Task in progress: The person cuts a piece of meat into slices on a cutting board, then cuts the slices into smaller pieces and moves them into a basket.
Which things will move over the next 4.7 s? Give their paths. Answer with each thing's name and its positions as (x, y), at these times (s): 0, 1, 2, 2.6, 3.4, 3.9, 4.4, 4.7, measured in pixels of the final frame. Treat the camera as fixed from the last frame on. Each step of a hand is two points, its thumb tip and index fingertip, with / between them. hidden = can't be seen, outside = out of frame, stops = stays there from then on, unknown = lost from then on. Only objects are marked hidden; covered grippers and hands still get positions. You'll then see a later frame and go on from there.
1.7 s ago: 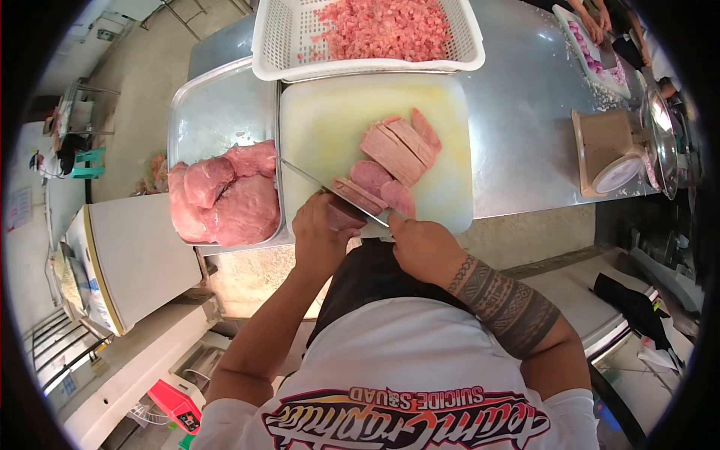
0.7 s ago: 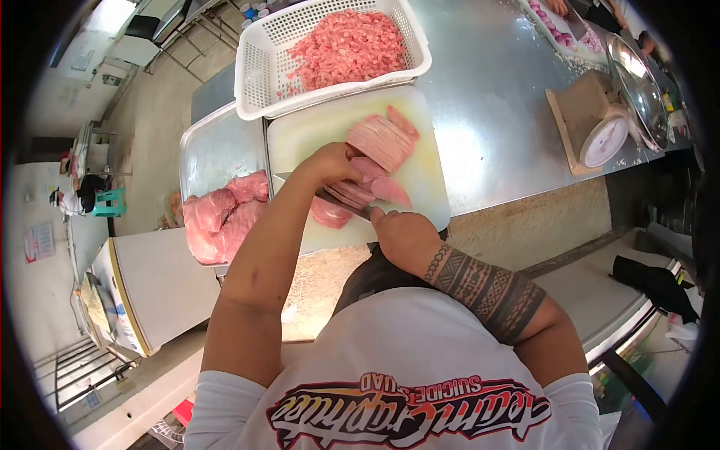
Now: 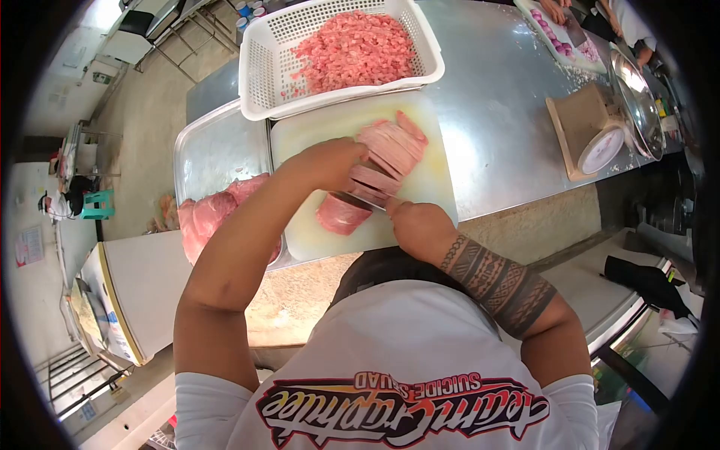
steel cleaver: (354, 196) (366, 187) (363, 192) (336, 181) (364, 204) (332, 191) (331, 190) (340, 196)
rounded chunk of pork: (342, 213) (357, 198) (354, 199) (350, 200) (347, 202) (347, 204) (349, 204) (352, 207)
left hand: (346, 183)/(359, 160) (359, 212)/(343, 186) (354, 210)/(341, 189) (349, 211)/(338, 194) (349, 214)/(338, 200) (349, 214)/(335, 201) (343, 216)/(332, 207) (338, 215)/(335, 209)
right hand: (400, 220)/(400, 212) (435, 235)/(436, 223) (435, 241)/(432, 223) (401, 220)/(397, 201) (430, 246)/(430, 230) (393, 228)/(391, 214) (383, 225)/(383, 212) (398, 233)/(397, 220)

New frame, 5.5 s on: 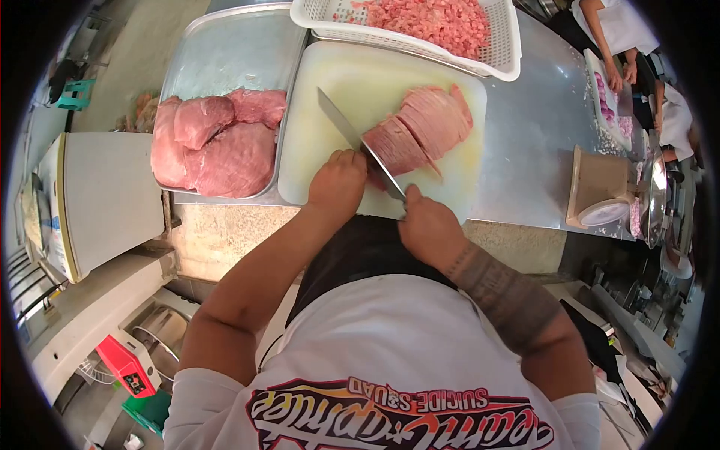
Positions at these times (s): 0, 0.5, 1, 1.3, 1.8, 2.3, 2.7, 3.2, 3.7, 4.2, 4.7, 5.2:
steel cleaver: (364, 147) (419, 111) (492, 160) (489, 173) (491, 171) (490, 167) (468, 148) (373, 146) (355, 141) (403, 156) (416, 156) (416, 157)
rounded chunk of pork: (380, 161) (382, 157) (392, 157) (382, 157) (388, 162) (368, 173) (360, 170) (362, 172) (365, 171) (369, 167) (332, 114) (321, 77)
bunch of broad pork slices: (403, 142) (403, 142) (403, 142) (405, 146) (409, 145) (392, 134) (390, 134) (404, 130) stops
left hand: (356, 173)/(357, 168) (386, 190)/(366, 135) (390, 191)/(392, 123) (351, 177)/(404, 127) (367, 176)/(404, 134) (341, 191)/(378, 147) (342, 198)/(360, 149) (351, 195)/(358, 145) (351, 196)/(353, 144) (382, 185)/(376, 144) (351, 122)/(321, 92) (359, 72)/(320, 54)
right hand: (408, 218)/(412, 204) (457, 216)/(464, 202) (477, 229)/(482, 229) (466, 236)/(472, 231) (464, 233)/(475, 229) (464, 229)/(474, 226) (459, 227)/(468, 216) (439, 216)/(446, 203) (415, 183)/(410, 169) (459, 210)/(463, 201) (463, 218)/(468, 209) (463, 218)/(468, 209)

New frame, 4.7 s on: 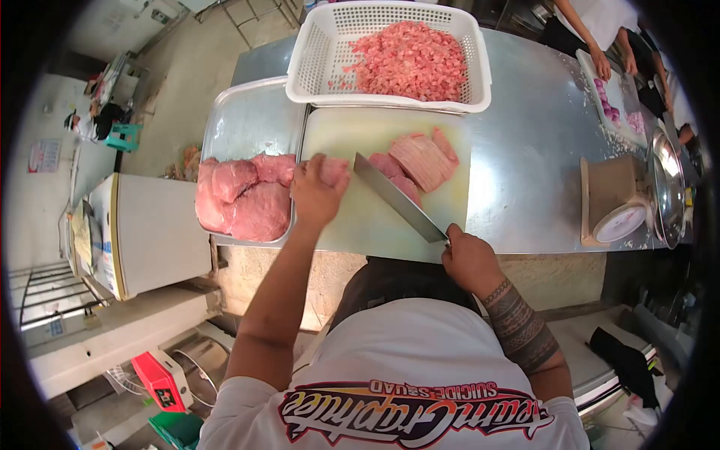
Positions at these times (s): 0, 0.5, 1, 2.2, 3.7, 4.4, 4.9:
steel cleaver: (401, 200) (399, 201) (395, 203) (471, 216) (470, 205) (472, 202) (399, 190)
rounded chunk of pork: (330, 172) (317, 142) (321, 140) (323, 122) stops
bunch of broad pork slices: (395, 177) (395, 177) (395, 177) (403, 191) (414, 190) (391, 201) (361, 198)
left hand: (344, 177)/(318, 155) (340, 136)/(317, 122) (322, 157)/(299, 126) (382, 205)/(384, 168) (405, 204)/(416, 157) (381, 218)/(371, 187) (361, 216)/(332, 183)
right hand: (450, 252)/(455, 243) (448, 252)/(453, 243) (427, 267)/(438, 260) (444, 275)/(451, 279) (444, 267)/(457, 266) (446, 266)/(459, 264) (433, 247)/(440, 242)

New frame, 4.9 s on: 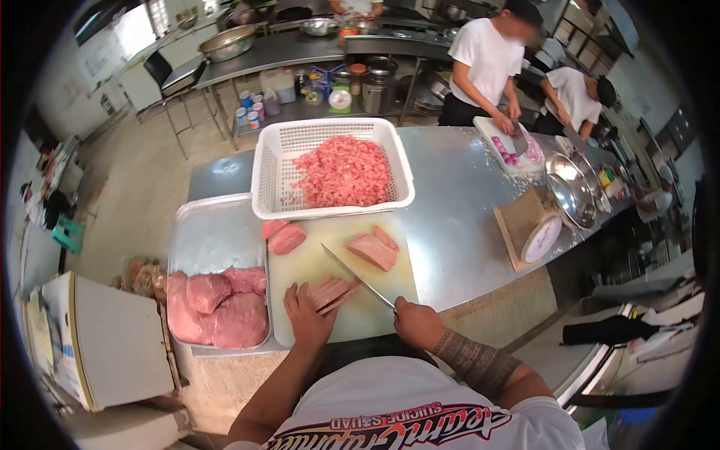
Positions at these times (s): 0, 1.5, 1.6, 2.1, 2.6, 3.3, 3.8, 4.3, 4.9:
steel cleaver: (361, 280) (424, 268) (422, 273) (424, 274) (383, 279) (427, 270) (423, 264) (413, 272) (396, 264)
bunch of broad pork slices: (331, 294) (290, 263) stops
stack of pale pork slices: (372, 251) (383, 250) (383, 251) (363, 271) (362, 279) (391, 275) stops
small strip of pork: (386, 237) (386, 237) (386, 237) (386, 237) (386, 237) (390, 246) (390, 273) stops
left hand: (334, 308)/(306, 285) (376, 265)/(389, 238) (377, 265)/(390, 239) (366, 300)/(372, 275) (372, 289)/(361, 266) (380, 247)/(387, 243) (383, 269)/(380, 260) (383, 272)/(381, 268) (381, 274)/(378, 271)
right hand: (399, 316)/(404, 310) (427, 317)/(434, 318) (423, 320)/(432, 319) (422, 324)/(430, 321) (425, 317)/(428, 307) (448, 315)/(448, 313) (443, 297)/(443, 294) (451, 308)/(437, 271) (433, 299)/(414, 262)

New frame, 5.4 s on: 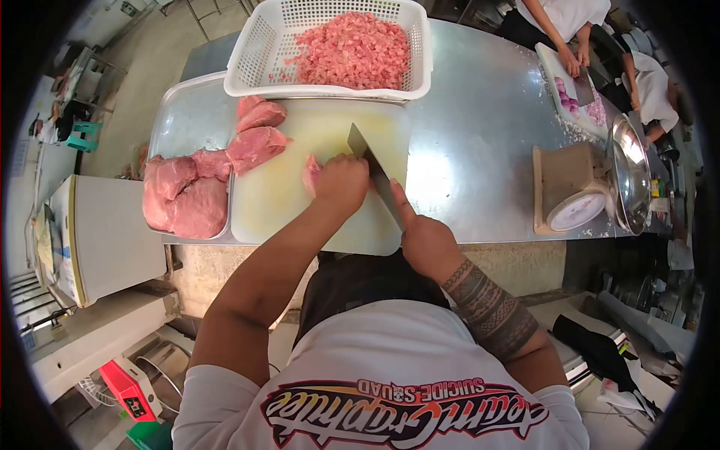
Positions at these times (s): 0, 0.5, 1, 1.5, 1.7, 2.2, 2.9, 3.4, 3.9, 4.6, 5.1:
steel cleaver: (378, 178) (382, 163) (366, 199) (416, 212) (407, 207) (405, 204) (365, 168) (363, 168) (357, 170) (345, 163) (338, 162)
stack of pale pork slices: (313, 177) (313, 177) (313, 177) (313, 177) (313, 177) (313, 177) (305, 190) (309, 182) (317, 169) (309, 141) (310, 138)
small strip of pork: (373, 180) (373, 179) (377, 179) (371, 173) (375, 184) (385, 173) (381, 167) stops
left hand: (357, 177)/(357, 178) (342, 125)/(338, 116) (374, 160)/(377, 158) (354, 164)/(364, 155) (366, 178)/(375, 172) (373, 182)/(375, 166) (326, 187)/(303, 170) (337, 198)/(319, 156) (341, 184)/(329, 155) stops
right hand: (413, 237)/(400, 183) (427, 227)/(423, 209) (400, 254)/(395, 229) (417, 270)/(425, 257) (401, 265)/(415, 253) (401, 260)/(411, 252) (398, 217)/(402, 201) (397, 239)/(400, 221) (394, 240)/(398, 227) (388, 238)/(389, 219) (380, 229)/(381, 214)

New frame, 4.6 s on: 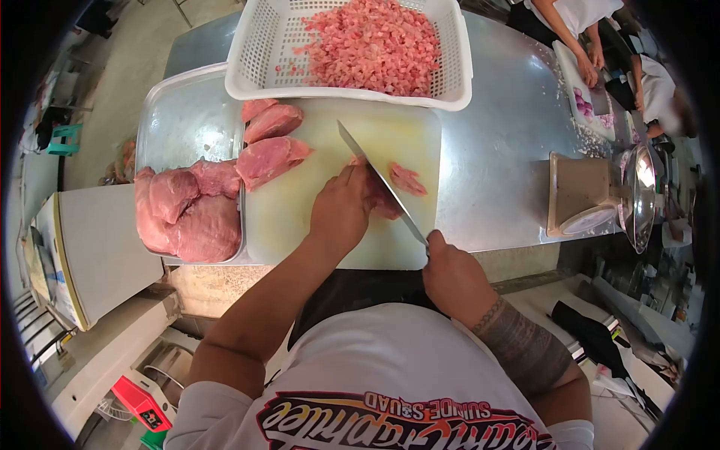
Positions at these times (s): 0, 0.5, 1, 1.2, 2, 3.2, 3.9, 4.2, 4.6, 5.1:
steel cleaver: (382, 182) (377, 184) (398, 187) (407, 212) (375, 183) (374, 189) (365, 161) (368, 154) (354, 146) (387, 171)
stack of pale pork slices: (379, 191) (381, 187) (385, 192) (383, 191) (383, 183) (380, 185) (375, 164) (377, 163) (370, 156) (378, 167)
left hand: (374, 201)/(363, 180) (375, 201)/(363, 174) (372, 203)/(364, 177) (373, 200)/(363, 175) (372, 201)/(359, 178) (369, 199)/(362, 190) (363, 172)/(355, 146) (362, 172)/(353, 150) (360, 172)/(352, 152) (349, 161)/(345, 141)
right hand: (433, 266)/(432, 246) (426, 258)/(425, 242) (447, 268)/(451, 257) (459, 294)/(463, 282) (429, 263)/(427, 244) (426, 270)/(428, 257) (419, 246)/(418, 229) (421, 239)/(421, 221) (396, 212)/(396, 197) (429, 240)/(432, 225)

